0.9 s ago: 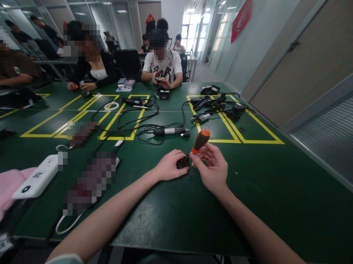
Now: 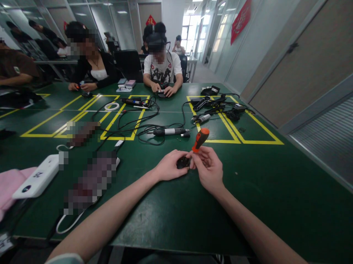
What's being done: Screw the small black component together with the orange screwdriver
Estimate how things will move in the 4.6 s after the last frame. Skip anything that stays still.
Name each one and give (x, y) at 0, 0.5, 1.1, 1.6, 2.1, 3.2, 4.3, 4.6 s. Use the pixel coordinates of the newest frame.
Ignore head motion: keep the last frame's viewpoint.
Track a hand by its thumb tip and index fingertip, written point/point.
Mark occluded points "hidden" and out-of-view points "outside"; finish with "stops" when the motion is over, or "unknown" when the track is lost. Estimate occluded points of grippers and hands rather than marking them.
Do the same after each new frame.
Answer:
right hand: (191, 154)/(193, 150) (190, 155)/(193, 151) (192, 156)/(195, 143) (189, 158)/(196, 146) (190, 158)/(193, 146) (192, 155)/(188, 156) (192, 155)/(196, 147) (193, 155)/(190, 147)

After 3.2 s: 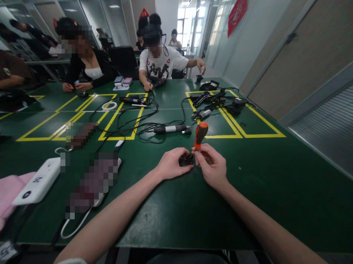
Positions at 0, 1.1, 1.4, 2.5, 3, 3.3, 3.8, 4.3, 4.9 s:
orange and black screwdriver: (199, 136) (204, 138) (204, 138) (206, 138) (206, 135) (204, 137) (204, 142) (204, 139) (202, 133)
right hand: (195, 152)/(191, 153) (195, 152)/(199, 144) (196, 152)/(192, 144) (196, 152)/(198, 138) (196, 151)/(194, 139) (195, 153)/(195, 137) (193, 152)/(195, 141) (193, 152)/(195, 149) (196, 150)/(195, 147)

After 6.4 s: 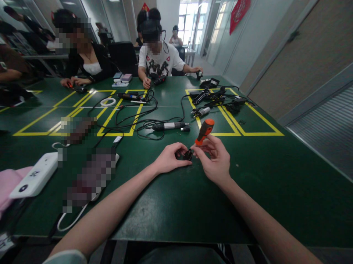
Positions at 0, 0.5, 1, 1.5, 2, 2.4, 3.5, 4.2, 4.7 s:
right hand: (193, 149)/(198, 133) (195, 147)/(192, 138) (196, 149)/(198, 135) (195, 148)/(195, 141) (195, 148)/(196, 137) (194, 149)/(193, 143) (194, 150)/(195, 136) (194, 150)/(192, 143) (194, 150)/(194, 143)

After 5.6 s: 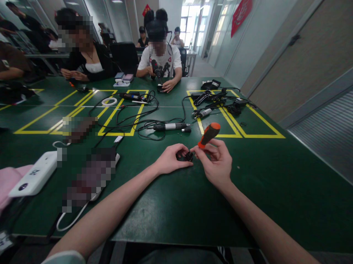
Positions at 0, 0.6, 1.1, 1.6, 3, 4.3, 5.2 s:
right hand: (194, 150)/(201, 142) (195, 150)/(202, 142) (196, 149)/(201, 143) (194, 151)/(201, 144) (195, 150)/(194, 140) (193, 151)/(193, 144) (194, 151)/(192, 146)

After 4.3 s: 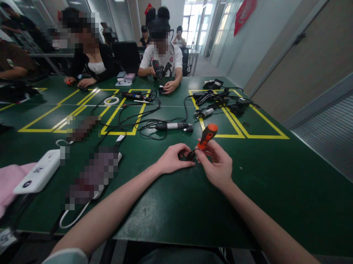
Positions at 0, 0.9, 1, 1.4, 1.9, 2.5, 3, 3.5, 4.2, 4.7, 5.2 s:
orange and black screwdriver: (206, 138) (207, 138) (208, 138) (210, 137) (209, 135) (207, 136) (209, 138) (207, 141) (213, 139) (213, 139) (209, 136)
right hand: (196, 151)/(195, 143) (197, 151)/(195, 146) (196, 151)/(196, 142) (197, 151)/(198, 140) (198, 150)/(202, 137) (197, 151)/(201, 138) (198, 150)/(199, 140) (196, 151)/(196, 147) (198, 150)/(198, 143) (199, 149)/(199, 140) (197, 150)/(200, 141)

